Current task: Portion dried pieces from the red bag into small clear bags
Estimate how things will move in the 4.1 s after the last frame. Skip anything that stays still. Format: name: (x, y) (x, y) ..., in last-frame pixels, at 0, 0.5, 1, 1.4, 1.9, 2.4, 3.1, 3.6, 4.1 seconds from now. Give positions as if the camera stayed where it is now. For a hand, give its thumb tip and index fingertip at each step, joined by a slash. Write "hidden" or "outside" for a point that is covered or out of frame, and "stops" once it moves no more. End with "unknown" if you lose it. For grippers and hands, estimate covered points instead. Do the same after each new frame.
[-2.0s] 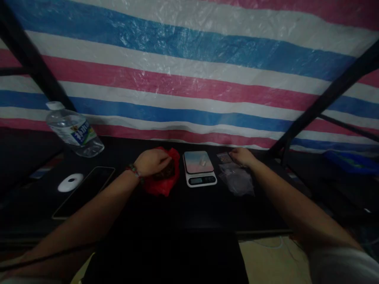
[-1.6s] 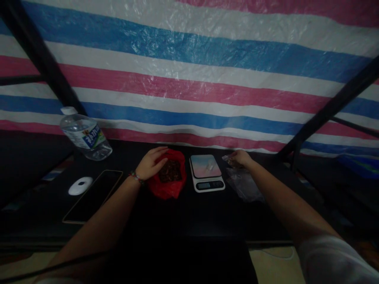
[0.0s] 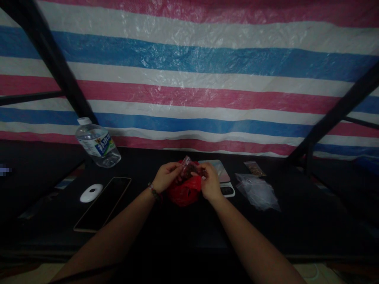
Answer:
small clear zip bag: (189, 167) (186, 173) (186, 174) (188, 175) (188, 174) (191, 169) (189, 168) (192, 169) (188, 169)
left hand: (184, 170)/(184, 171) (187, 175)/(187, 178) (187, 178)/(188, 182) (182, 180)/(180, 185) (177, 174)/(179, 180) (180, 178)/(178, 181) (172, 171)/(183, 159) (182, 177)/(187, 169) (182, 175)/(181, 164)
right hand: (191, 174)/(193, 170) (184, 184)/(182, 173) (189, 179)/(186, 180) (195, 179)/(196, 183) (192, 176)/(198, 156) (201, 166)/(201, 160) (201, 168)/(196, 165) (200, 168)/(195, 165) (198, 169)/(197, 169)

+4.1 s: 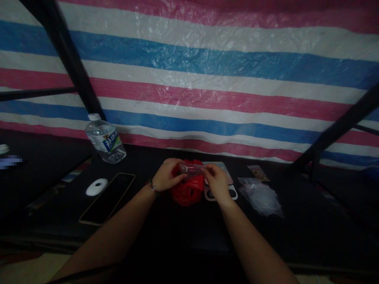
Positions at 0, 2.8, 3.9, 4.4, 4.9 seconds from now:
small clear zip bag: (258, 173) (245, 153) (184, 170) (188, 173) (189, 174)
left hand: (186, 174)/(185, 164) (187, 173)/(185, 155) (185, 169)/(183, 170) (189, 178)/(188, 181) (187, 180)/(184, 184)
right hand: (202, 169)/(201, 170) (246, 156)/(243, 152) (189, 179)/(192, 178) (185, 183)/(187, 183) (192, 180)/(193, 185)

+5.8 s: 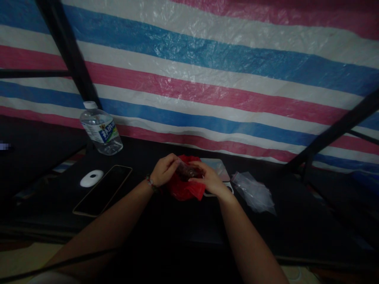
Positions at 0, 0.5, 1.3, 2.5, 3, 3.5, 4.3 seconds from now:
small clear zip bag: (189, 170) (190, 164) (193, 167) (191, 165) (199, 155) (242, 163) hidden
left hand: (179, 162)/(180, 165) (183, 163)/(182, 158) (183, 165)/(184, 162) (184, 165)/(184, 166) (198, 154)/(195, 143) (242, 168)/(240, 158) (246, 194)/(247, 197)
right hand: (189, 178)/(188, 166) (196, 168)/(197, 163) (203, 162)/(202, 161) (201, 163)/(200, 161) (205, 160)/(207, 155) (250, 167)/(246, 164) (267, 206)/(264, 190)

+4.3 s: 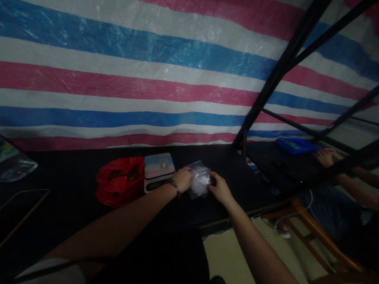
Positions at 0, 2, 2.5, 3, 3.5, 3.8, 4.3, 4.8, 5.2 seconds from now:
stack of empty clear bags: (199, 179) (197, 185) (199, 186) (198, 185) (195, 191) (193, 195) (195, 194) (204, 180) (204, 181)
left hand: (190, 181)/(192, 183) (197, 182)/(194, 168) (201, 183)/(202, 169) (199, 179)/(201, 171) unknown
right hand: (209, 186)/(208, 172) (199, 183)/(196, 169) (204, 180)/(206, 165) (203, 180)/(205, 167) (206, 185)/(207, 179) (203, 204)/(202, 193) (204, 199)/(208, 180) (210, 186)/(210, 183) (210, 190)/(212, 180)

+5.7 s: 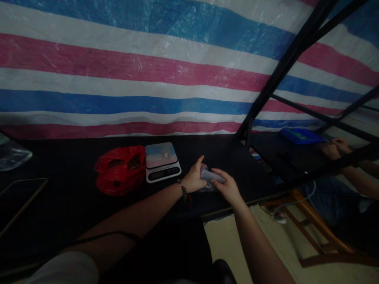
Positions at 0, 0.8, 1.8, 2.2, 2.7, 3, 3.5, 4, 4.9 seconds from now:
stack of empty clear bags: (212, 177) (213, 176) (199, 185) (191, 192) (177, 193) (166, 208) (157, 233) (141, 239) (199, 168)
left hand: (206, 184)/(204, 156) (211, 188)/(207, 169) (193, 187)/(192, 185) (182, 193)/(182, 191) (170, 186)/(171, 189) (172, 194)/(168, 201) (159, 212)/(159, 216) (147, 214)/(138, 226) (140, 187)/(141, 175)
right hand: (212, 181)/(212, 170) (212, 181)/(213, 169) (199, 187)/(200, 181) (193, 189)/(194, 188) (188, 189)/(189, 180) (167, 200)/(177, 200) (159, 208)/(172, 213) (151, 209)/(167, 214) (200, 158)/(204, 163)

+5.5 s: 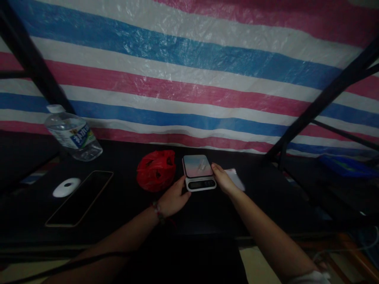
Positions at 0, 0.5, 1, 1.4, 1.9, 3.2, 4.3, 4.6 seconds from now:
white digital kitchen scale: (199, 173) (189, 179) (189, 179) (189, 179) (188, 180) (188, 177) stops
tiny clear cup: (202, 166) (202, 166) (202, 166) (202, 166) (194, 171) (189, 164) (173, 173) (173, 173)
left hand: (191, 193)/(193, 175) (143, 173)/(151, 167) (163, 198)/(170, 172) (158, 176)/(166, 164) (171, 167)/(163, 164) (173, 153)/(168, 159) (167, 152)/(167, 160) (169, 154)/(170, 160)
right hand: (213, 165)/(209, 162) (208, 173)/(209, 165) (202, 161)/(201, 155) (194, 172)/(195, 161) (195, 173)/(195, 162) (185, 164)/(185, 154) (168, 179)/(172, 171) (169, 179)/(172, 171)

